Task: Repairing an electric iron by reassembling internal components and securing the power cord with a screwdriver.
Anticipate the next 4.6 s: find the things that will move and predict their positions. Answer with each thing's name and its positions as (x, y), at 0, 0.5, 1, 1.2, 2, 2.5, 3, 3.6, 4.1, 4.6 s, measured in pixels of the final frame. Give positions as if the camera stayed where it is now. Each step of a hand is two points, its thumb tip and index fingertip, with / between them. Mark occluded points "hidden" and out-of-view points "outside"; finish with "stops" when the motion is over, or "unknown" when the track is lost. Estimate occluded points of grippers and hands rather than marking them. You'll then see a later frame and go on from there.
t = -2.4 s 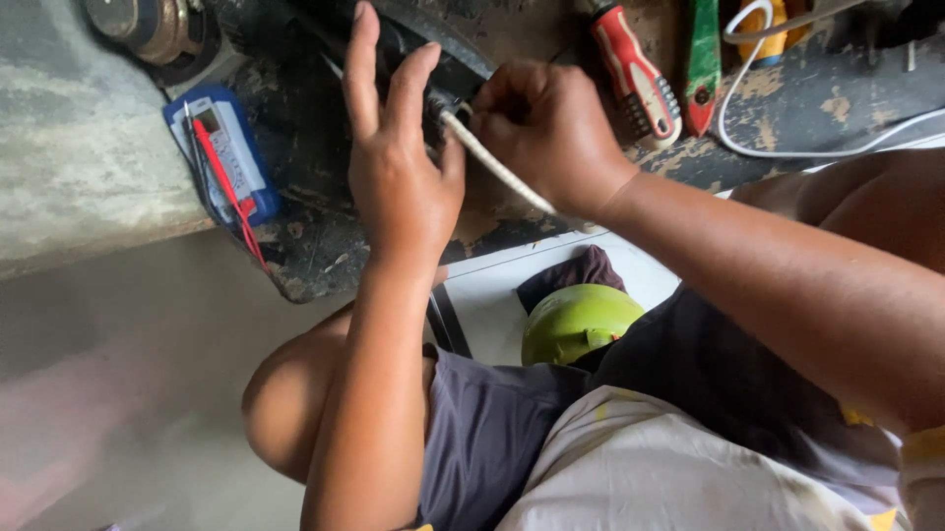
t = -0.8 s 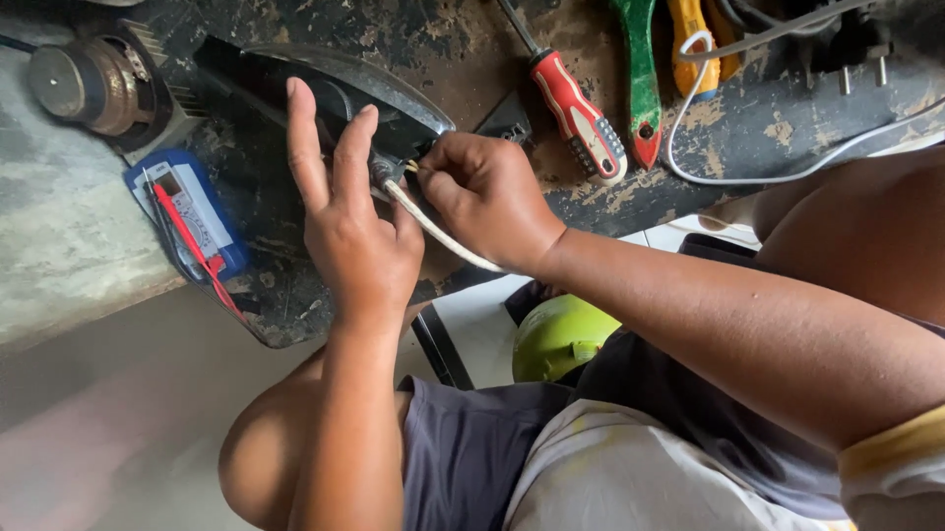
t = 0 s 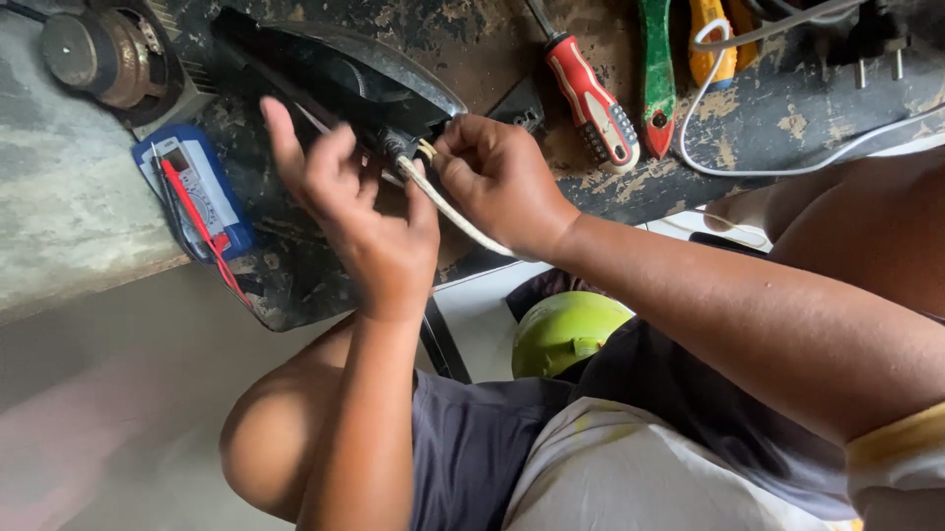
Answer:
black electric iron: (347, 83) (360, 83) (360, 85) (359, 80) (360, 86) (364, 89) (360, 88) (382, 75) (382, 73) (337, 56)
white braided power cord: (449, 211) (441, 226) (442, 228) (450, 219) (446, 216) (442, 220) (437, 229) (455, 213) (404, 222) (340, 227)
left hand: (406, 179)/(353, 134) (438, 194)/(427, 152) (423, 165)/(344, 119) (437, 162)/(429, 143) (424, 160)/(359, 119) (417, 161)/(356, 112) (415, 170)/(410, 162) (472, 161)/(425, 163) (401, 149)/(394, 106) (328, 111)/(284, 49)
right hand: (438, 159)/(436, 169) (437, 171)/(439, 186) (454, 175)/(438, 176) (445, 162)/(436, 171) (439, 153)/(438, 168) (442, 153)/(444, 153) (442, 170)/(434, 171) (465, 190)/(443, 163) (448, 237)/(421, 156) (478, 205)/(484, 208)

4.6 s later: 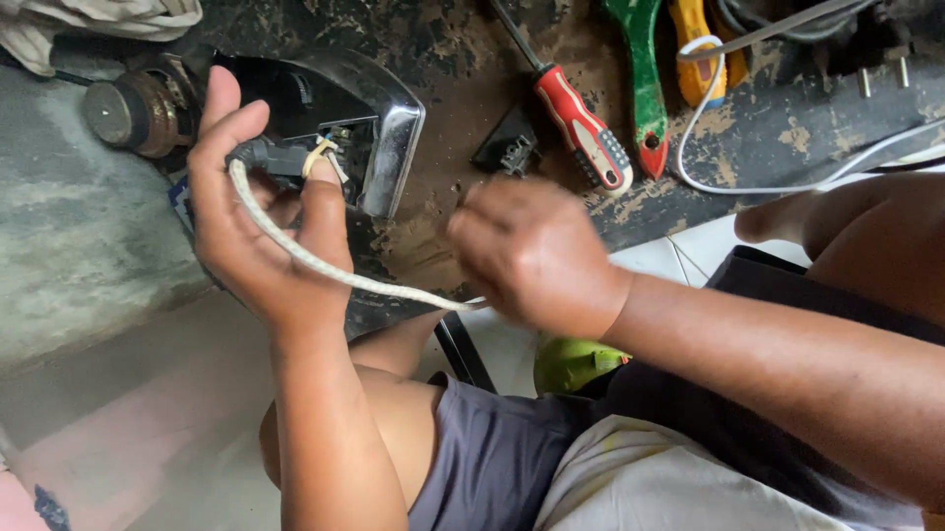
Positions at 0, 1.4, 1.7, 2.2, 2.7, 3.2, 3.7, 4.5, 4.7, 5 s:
black electric iron: (317, 118) (305, 105) (328, 96) (372, 100) (377, 98) stops
white braided power cord: (328, 270) (310, 253) (363, 238) (456, 208) (470, 208) stops
red-handled screwdriver: (570, 109) (499, 185) (507, 169) (535, 165) (546, 176) (547, 169) stops
left hand: (313, 167)/(268, 119) (293, 136)/(235, 94) (336, 134)/(290, 87) (411, 143)/(399, 103) (427, 143)/(414, 110) stops
right hand: (463, 239)/(468, 241) (550, 215)/(503, 178) (559, 199)/(494, 162) (568, 195)/(536, 179) (570, 218)/(545, 203) (568, 210)/(536, 160) (561, 209)/(541, 161) (563, 211)/(541, 155) (566, 213)/(540, 156) (557, 208)/(537, 152)

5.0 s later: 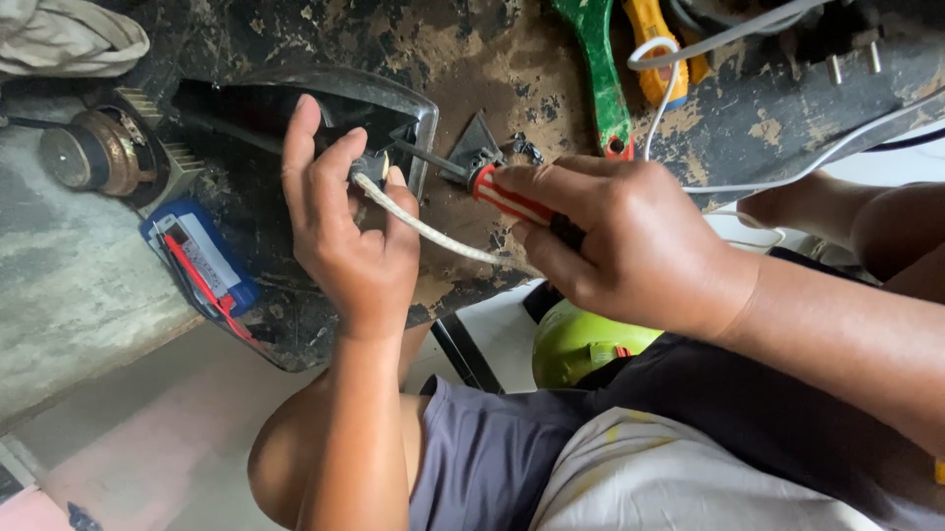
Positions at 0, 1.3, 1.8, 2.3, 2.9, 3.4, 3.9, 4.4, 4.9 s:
black electric iron: (322, 124) (311, 112) (273, 129) (307, 141) (298, 150) (304, 143) (296, 141) (297, 148) (284, 148)
white braided power cord: (428, 232) (344, 250) (344, 293) (437, 261) (433, 255) (440, 253) (455, 249) stops
red-handled screwdriver: (502, 189) (473, 194) (525, 196) (500, 122) stops
thin white cable: (694, 189) (694, 189) (694, 189) (694, 189) (694, 189) (694, 189) (775, 49) (835, 113) (834, 121)
left hand: (380, 167)/(365, 142) (297, 156)/(258, 126) (259, 188)/(220, 153) (370, 188)/(347, 161) (377, 204)/(324, 147) (372, 200)/(335, 142) (376, 201)/(354, 153) (396, 201)/(353, 147) (377, 204)/(319, 144)
right hand: (516, 229)/(490, 172) (514, 244)/(475, 185) (577, 224)/(573, 204) (530, 162)/(496, 112) (469, 214)/(446, 180) (455, 211)/(452, 188) outside outside outside

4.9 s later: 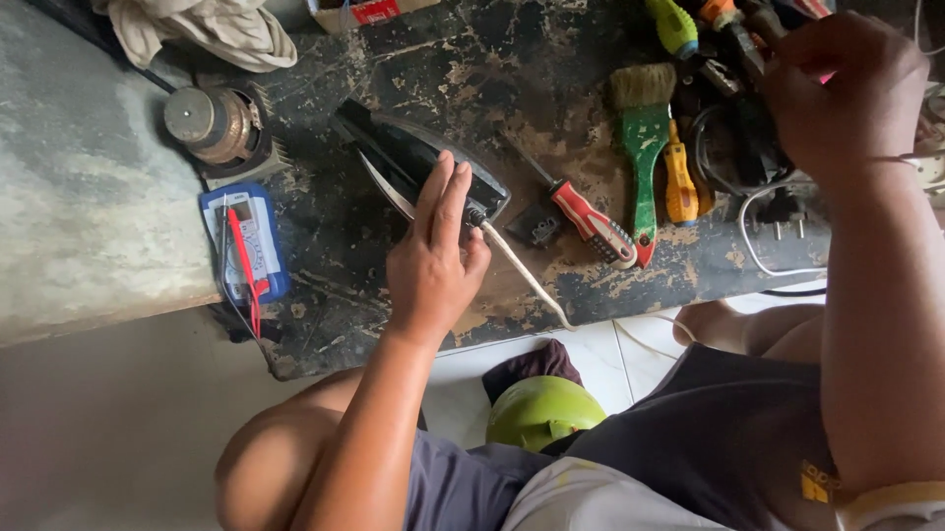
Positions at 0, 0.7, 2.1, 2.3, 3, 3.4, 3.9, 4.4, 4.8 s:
black electric iron: (424, 165) (419, 165) (446, 192) (441, 191) (427, 178) (438, 176) (440, 168) stops
white braided power cord: (524, 271) (524, 270) (542, 260) (541, 261) (512, 252) (482, 275) (483, 273) (471, 274) (452, 273)
small black plastic cover: (537, 226) hidden (510, 222) (504, 220) (516, 218) (490, 219) (497, 218) (483, 217) (476, 212)
thin white cable: (760, 265) (709, 287) stops
left hand: (465, 228)/(462, 170) (476, 227)/(467, 164) (488, 220)/(440, 173) (485, 225)/(456, 168) (473, 204)/(460, 162) (441, 202)/(427, 159) (444, 201)/(426, 155) (435, 201)/(417, 155) (423, 199)/(401, 152)
right hand: (787, 65)/(779, 53) (547, 250)/(543, 223) (499, 242)/(507, 215) (486, 235)/(497, 211) (490, 246)/(504, 211) (473, 253)/(510, 197) (482, 254)/(510, 198) (470, 249)/(500, 195) (464, 240)/(490, 190)

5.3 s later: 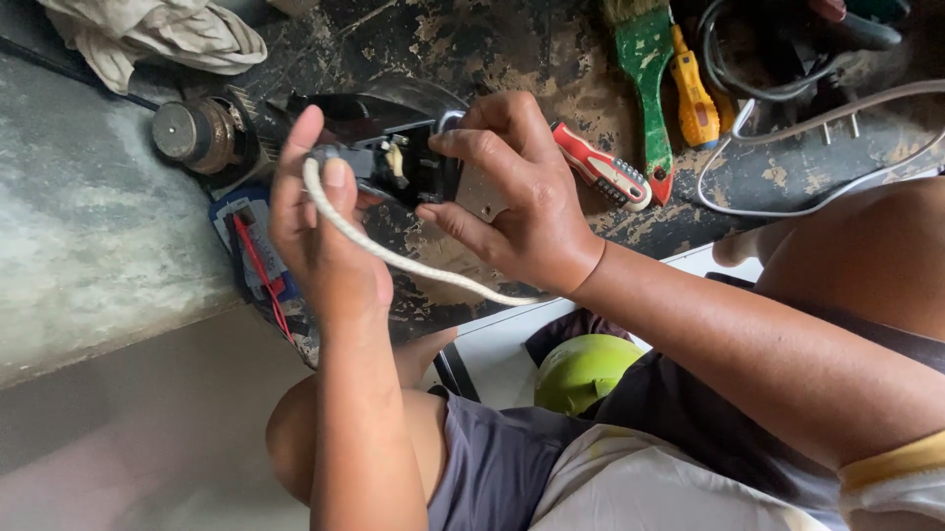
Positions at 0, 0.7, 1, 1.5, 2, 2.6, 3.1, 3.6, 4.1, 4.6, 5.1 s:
black electric iron: (376, 136) (366, 136) (372, 138) (371, 140) (372, 139) (375, 140) (372, 143) (386, 134) (387, 133) (391, 134) (398, 134)
white braided power cord: (387, 255) (342, 280) (365, 272) (360, 274) (372, 265) (379, 264) (413, 250) (483, 237) (493, 231) stops
left hand: (339, 167)/(312, 120) (304, 174)/(284, 123) (315, 168)/(297, 118) (314, 170)/(294, 119) (319, 170)/(300, 118) (325, 167)/(305, 118) (356, 165)/(322, 119) (429, 169)/(399, 124) (441, 195)/(391, 127) (443, 167)/(399, 123) (445, 166)/(404, 124)
right hand: (422, 207)/(437, 139) (412, 290)/(423, 251) (405, 281)/(434, 236) (404, 287)/(429, 240) (410, 267)/(444, 229) (417, 254)/(456, 229) (448, 241)/(452, 221) (468, 259)/(453, 194) (479, 262)/(463, 201) (479, 261)/(459, 194) (481, 254)/(460, 201)

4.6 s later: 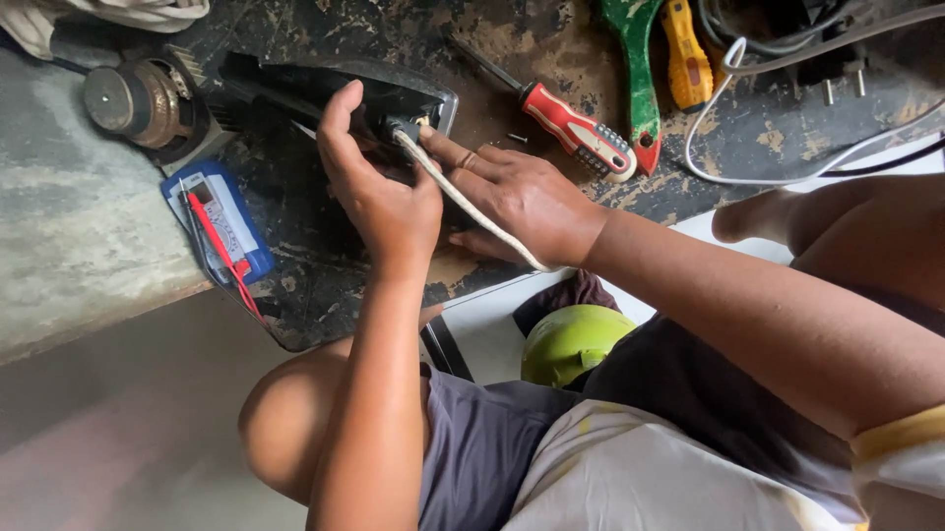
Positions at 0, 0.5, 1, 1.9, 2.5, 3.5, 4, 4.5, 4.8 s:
black electric iron: (347, 100) (354, 101) (350, 98) (324, 91) (335, 91) (345, 99) stops
white braided power cord: (465, 204) (464, 206) (469, 205) (440, 208) (429, 213) stops
small black plastic cover: hidden hidden hidden (476, 204) (443, 193) hidden hidden hidden hidden
left hand: (409, 138)/(354, 88) (411, 136)/(359, 89) (435, 128)/(353, 81) (370, 133)/(390, 111) (380, 125)/(380, 109) (398, 138)/(318, 101) (385, 135)/(320, 86) stops
right hand: (454, 240)/(430, 167) (455, 232)/(430, 174) (451, 234)/(442, 185) (447, 228)/(458, 188) (417, 207)/(411, 161) (467, 219)/(406, 155) (466, 203)/(427, 128) (478, 186)/(421, 137) (484, 189)/(416, 140)

